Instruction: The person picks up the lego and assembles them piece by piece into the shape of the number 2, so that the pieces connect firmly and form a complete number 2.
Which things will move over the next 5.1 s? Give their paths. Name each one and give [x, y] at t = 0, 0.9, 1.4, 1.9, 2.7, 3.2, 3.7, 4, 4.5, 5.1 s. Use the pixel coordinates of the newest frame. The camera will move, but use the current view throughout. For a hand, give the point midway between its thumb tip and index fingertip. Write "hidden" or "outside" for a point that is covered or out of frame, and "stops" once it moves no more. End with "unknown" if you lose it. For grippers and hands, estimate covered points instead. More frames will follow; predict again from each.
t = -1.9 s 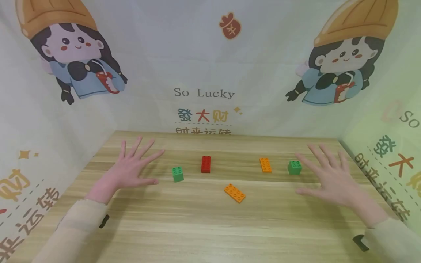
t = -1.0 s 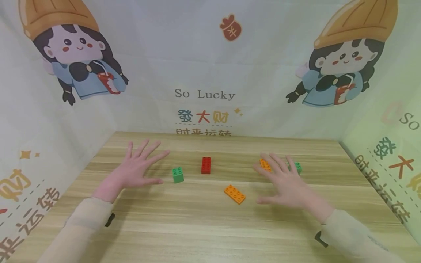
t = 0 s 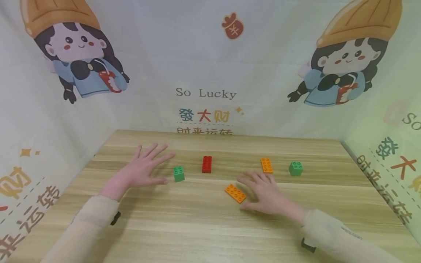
flat orange lego plate: [236, 193] [235, 194] [233, 194] [231, 196] [230, 201] [229, 204] stops
left hand: [170, 165] [174, 166] [177, 167] [177, 168] [177, 167] [176, 167] [177, 170] stops
right hand: [232, 187] [230, 191] [229, 191] [228, 192] [228, 196] [227, 200] stops

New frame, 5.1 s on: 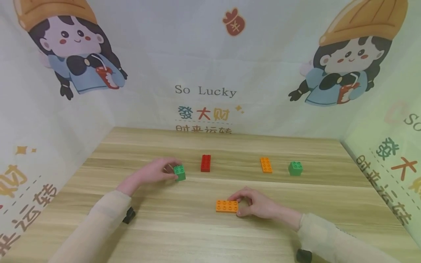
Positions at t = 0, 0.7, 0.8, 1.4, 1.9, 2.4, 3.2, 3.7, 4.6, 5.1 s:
square green lego brick: [180, 173] [180, 173] [180, 174] [180, 175] [181, 176] [185, 179] [195, 184] [205, 189] [216, 196] [218, 200]
left hand: [178, 169] [178, 170] [178, 170] [178, 171] [179, 172] [183, 175] [193, 178] [202, 182] [211, 190] [213, 194]

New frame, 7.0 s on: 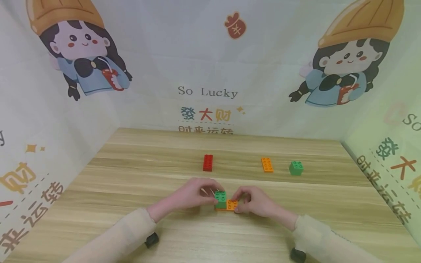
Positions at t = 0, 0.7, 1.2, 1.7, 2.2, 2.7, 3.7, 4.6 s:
left hand: [215, 192] [216, 194] [216, 194] [216, 194] [216, 195] [216, 193] [208, 163] [206, 160]

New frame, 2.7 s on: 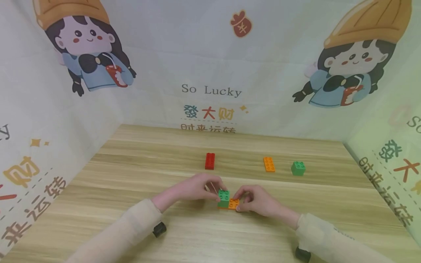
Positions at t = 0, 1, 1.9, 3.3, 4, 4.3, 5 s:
left hand: [218, 192] [210, 162] [208, 158] [200, 163] stops

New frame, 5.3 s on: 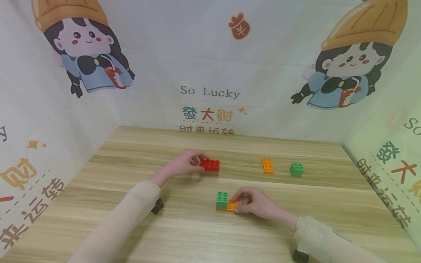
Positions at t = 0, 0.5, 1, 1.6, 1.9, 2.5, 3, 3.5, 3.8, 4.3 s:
long red lego brick: [210, 166] [213, 169] [219, 172] [224, 178] [224, 181] [227, 184] [227, 187] stops
left hand: [203, 163] [205, 167] [210, 169] [214, 174] [215, 177] [218, 180] stops

